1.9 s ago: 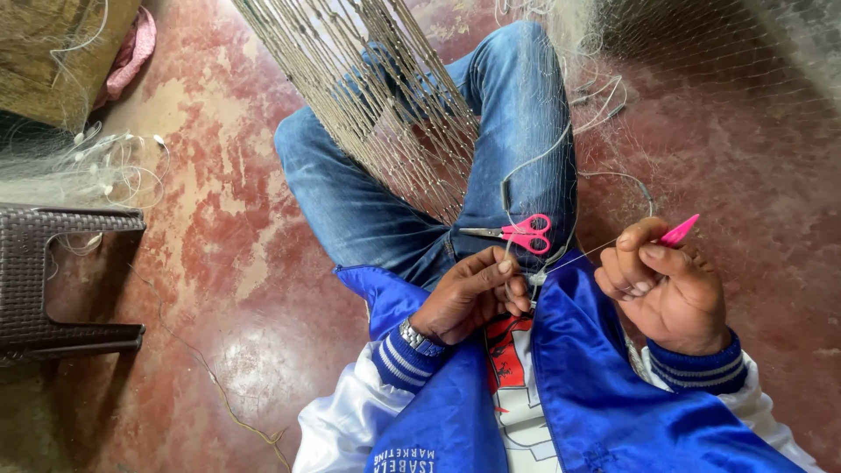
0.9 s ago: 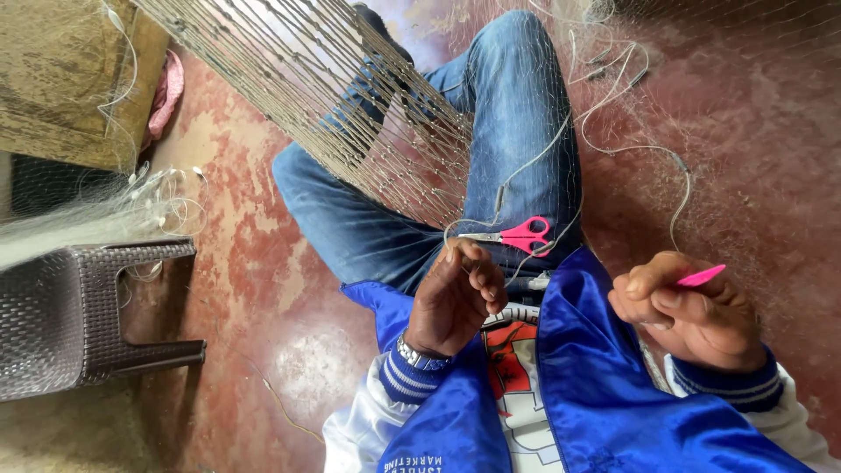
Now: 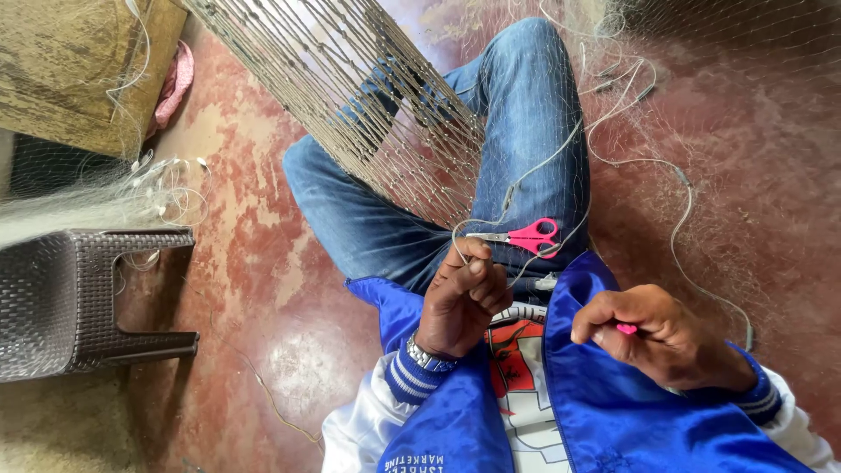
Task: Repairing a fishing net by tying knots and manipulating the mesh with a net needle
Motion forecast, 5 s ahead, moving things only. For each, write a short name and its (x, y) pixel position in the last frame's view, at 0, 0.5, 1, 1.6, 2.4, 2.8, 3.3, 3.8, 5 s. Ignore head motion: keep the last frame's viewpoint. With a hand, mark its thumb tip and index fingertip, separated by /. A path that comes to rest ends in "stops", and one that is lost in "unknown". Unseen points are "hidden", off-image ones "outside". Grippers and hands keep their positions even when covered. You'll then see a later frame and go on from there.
pink net needle: (627, 328) (548, 377) (524, 269) (505, 284) (621, 339) (695, 325) (606, 288) (533, 316) hidden
clear fishing net with weighted grey cord: (569, 139) (567, 140) (561, 143) (563, 144) (558, 138) (562, 139) (569, 140) (539, 163) (528, 166)
left hand: (479, 269)/(483, 255) (523, 290)/(511, 248) (472, 264)/(498, 256) (504, 272)/(525, 267) (480, 287)/(483, 262) (486, 296)/(486, 284) (428, 289)/(438, 285) (400, 300)/(415, 292) (432, 306)/(449, 302)
right hand: (603, 338)/(581, 345) (542, 385)/(510, 364) (535, 283)/(524, 266) (512, 292)/(501, 267) (604, 352)/(588, 343) (653, 347)/(628, 347) (591, 310)/(570, 313) (527, 334)/(509, 319) outside

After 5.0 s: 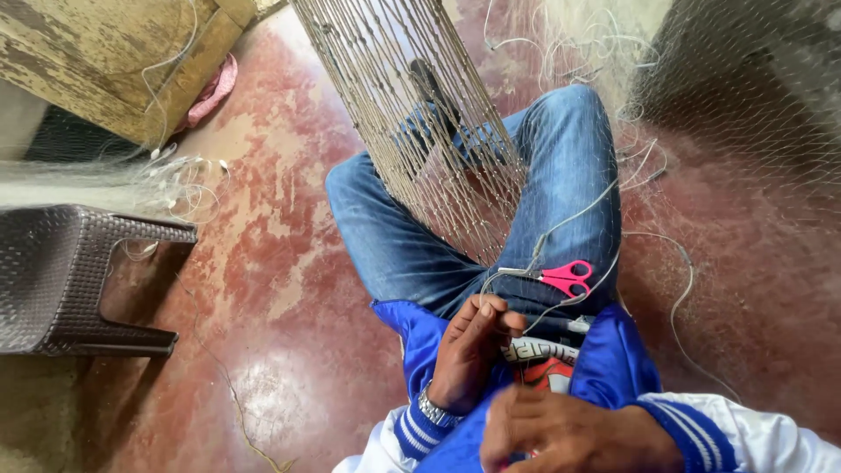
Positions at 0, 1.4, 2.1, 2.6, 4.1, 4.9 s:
pink net needle: hidden (524, 315) (668, 385) (572, 345) (623, 333) (539, 372)
left hand: (485, 312)/(501, 310) (486, 304)/(495, 302) (501, 314)/(514, 309) (515, 326)/(515, 319) (520, 338)/(518, 329) (538, 337)/(511, 331)
right hand: outside (539, 321)/(526, 310) (618, 380)/(598, 364) (564, 357)/(562, 343) (604, 344)/(571, 326) (551, 388)/(530, 369)

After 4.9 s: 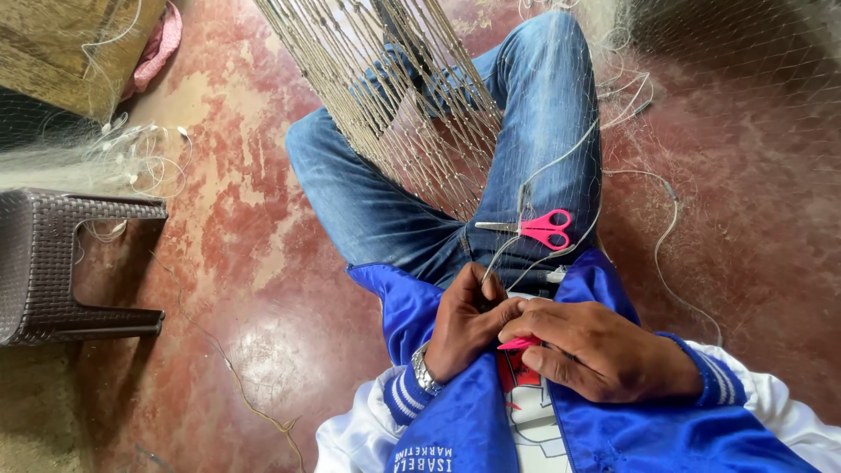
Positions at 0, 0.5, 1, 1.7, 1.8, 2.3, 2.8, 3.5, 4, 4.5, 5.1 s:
pink net needle: (518, 344) (527, 295) (517, 278) (582, 283) (562, 291) (570, 335) (547, 364) (558, 280) (546, 240) (567, 240) (524, 271)
left hand: (518, 303)/(489, 299) (488, 277)/(491, 300) (490, 273)/(489, 304) (492, 273)/(497, 292) (491, 273)/(496, 288) (493, 268)/(495, 279) (504, 275)/(510, 289) (469, 254)/(489, 262) (460, 255)/(471, 256) (465, 255)/(470, 252) (473, 260)/(479, 254)
right hand: (531, 360)/(509, 341) (538, 309)/(523, 285) (523, 283)/(518, 269) (572, 293)/(565, 269) (561, 301)/(557, 280) (553, 344)/(549, 336) (538, 375)/(524, 363) (540, 293)/(517, 282) (533, 246)/(534, 243) (561, 243)/(565, 224) (524, 273)/(513, 253)

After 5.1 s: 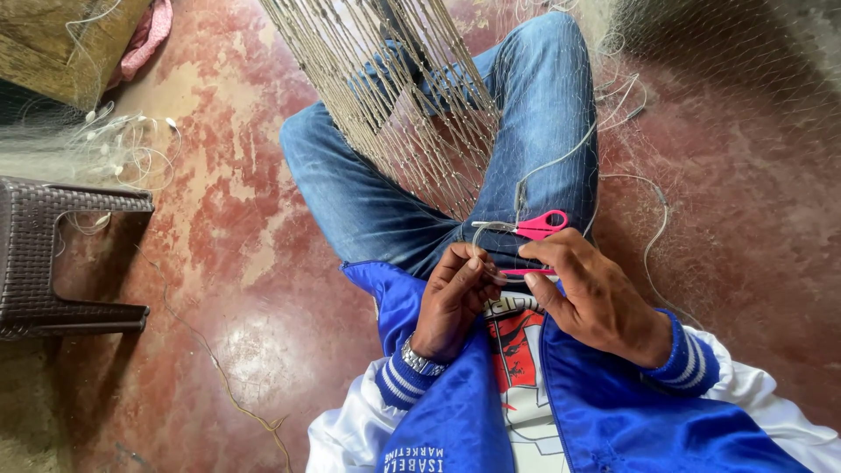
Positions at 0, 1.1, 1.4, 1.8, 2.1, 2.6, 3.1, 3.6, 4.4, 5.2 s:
pink net needle: (528, 272) (550, 390) (573, 338) (509, 271) (545, 279) (531, 272) (544, 275) (557, 266) (576, 254) (555, 275)
left hand: (475, 260)/(481, 254) (515, 300)/(487, 260) (483, 262)/(481, 262) (475, 259)/(480, 260) (483, 268)/(489, 265) (486, 274)/(488, 264) (493, 267)/(499, 269) (495, 267)/(501, 267) (496, 265)/(502, 267) (485, 275)/(487, 262)
right hand: (528, 274)/(518, 253) (560, 428)/(541, 435) (566, 319)/(568, 321) (512, 275)/(502, 245) (552, 286)/(526, 276) (536, 280)/(533, 265) (530, 287)/(535, 295) (540, 276)/(546, 297) (556, 276)/(540, 285) (559, 288)/(530, 294)

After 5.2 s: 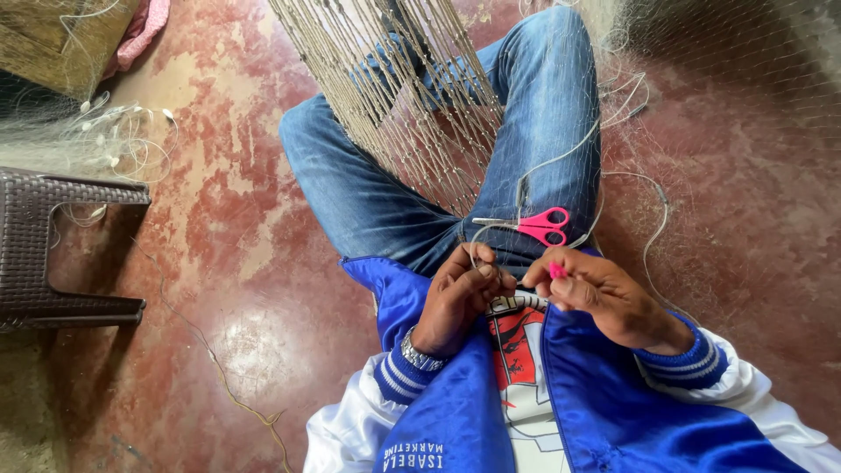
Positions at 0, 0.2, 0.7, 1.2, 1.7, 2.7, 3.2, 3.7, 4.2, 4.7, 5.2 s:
pink net needle: (557, 271) (579, 263) (574, 271) (545, 292) (522, 324) (521, 272) (512, 264) (511, 262) (503, 288) (551, 271) (689, 309)
left hand: (487, 270)/(489, 258) (486, 264)/(498, 268) (484, 263)/(509, 258) (478, 265)/(496, 234) (478, 268)/(494, 229) (472, 254)/(487, 222) (474, 257)/(497, 231) (477, 257)/(505, 238) (494, 268)/(520, 250) (486, 266)/(513, 241) (481, 262)/(507, 235)
right hand: (561, 284)/(532, 290) (569, 281)/(548, 290) (555, 284)/(544, 284) (540, 298)/(534, 294) (524, 320)/(514, 322) (527, 285)/(519, 277) (525, 260)/(518, 253) (519, 268)/(516, 247) (517, 284)/(503, 272) (552, 288)/(548, 260) (643, 308)/(613, 303)

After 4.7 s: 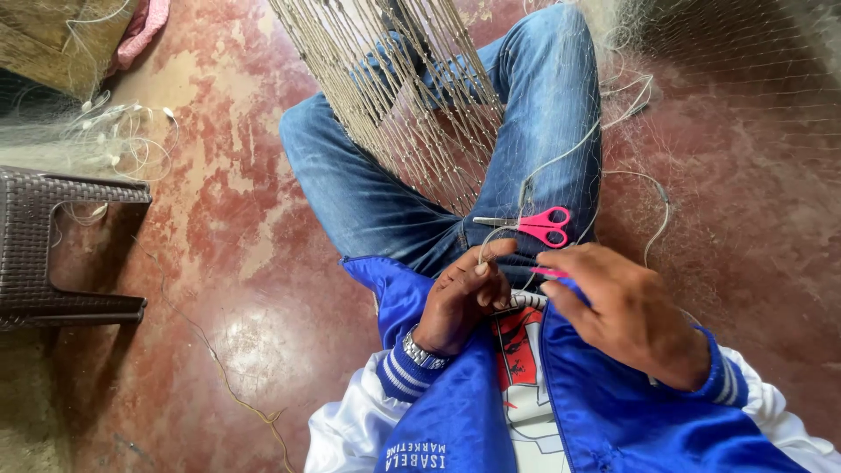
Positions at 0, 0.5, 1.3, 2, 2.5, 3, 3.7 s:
pink net needle: (549, 272) (686, 310) outside outside (826, 362) (586, 267) hidden
clear fishing net with weighted grey cord: (587, 135) (588, 133) (695, 135) (740, 108) (658, 128) (549, 146) (493, 133)
left hand: (485, 268)/(511, 242) (479, 263)/(505, 236) (592, 222)/(627, 197) (616, 192)/(645, 152) (615, 203)/(646, 166) (537, 249)/(539, 172) (432, 195)/(446, 153)
right hand: (550, 289)/(546, 261) (641, 308)/(611, 304) outside outside (809, 362)/(766, 355) (589, 276)/(578, 258) (507, 261)/(500, 257)

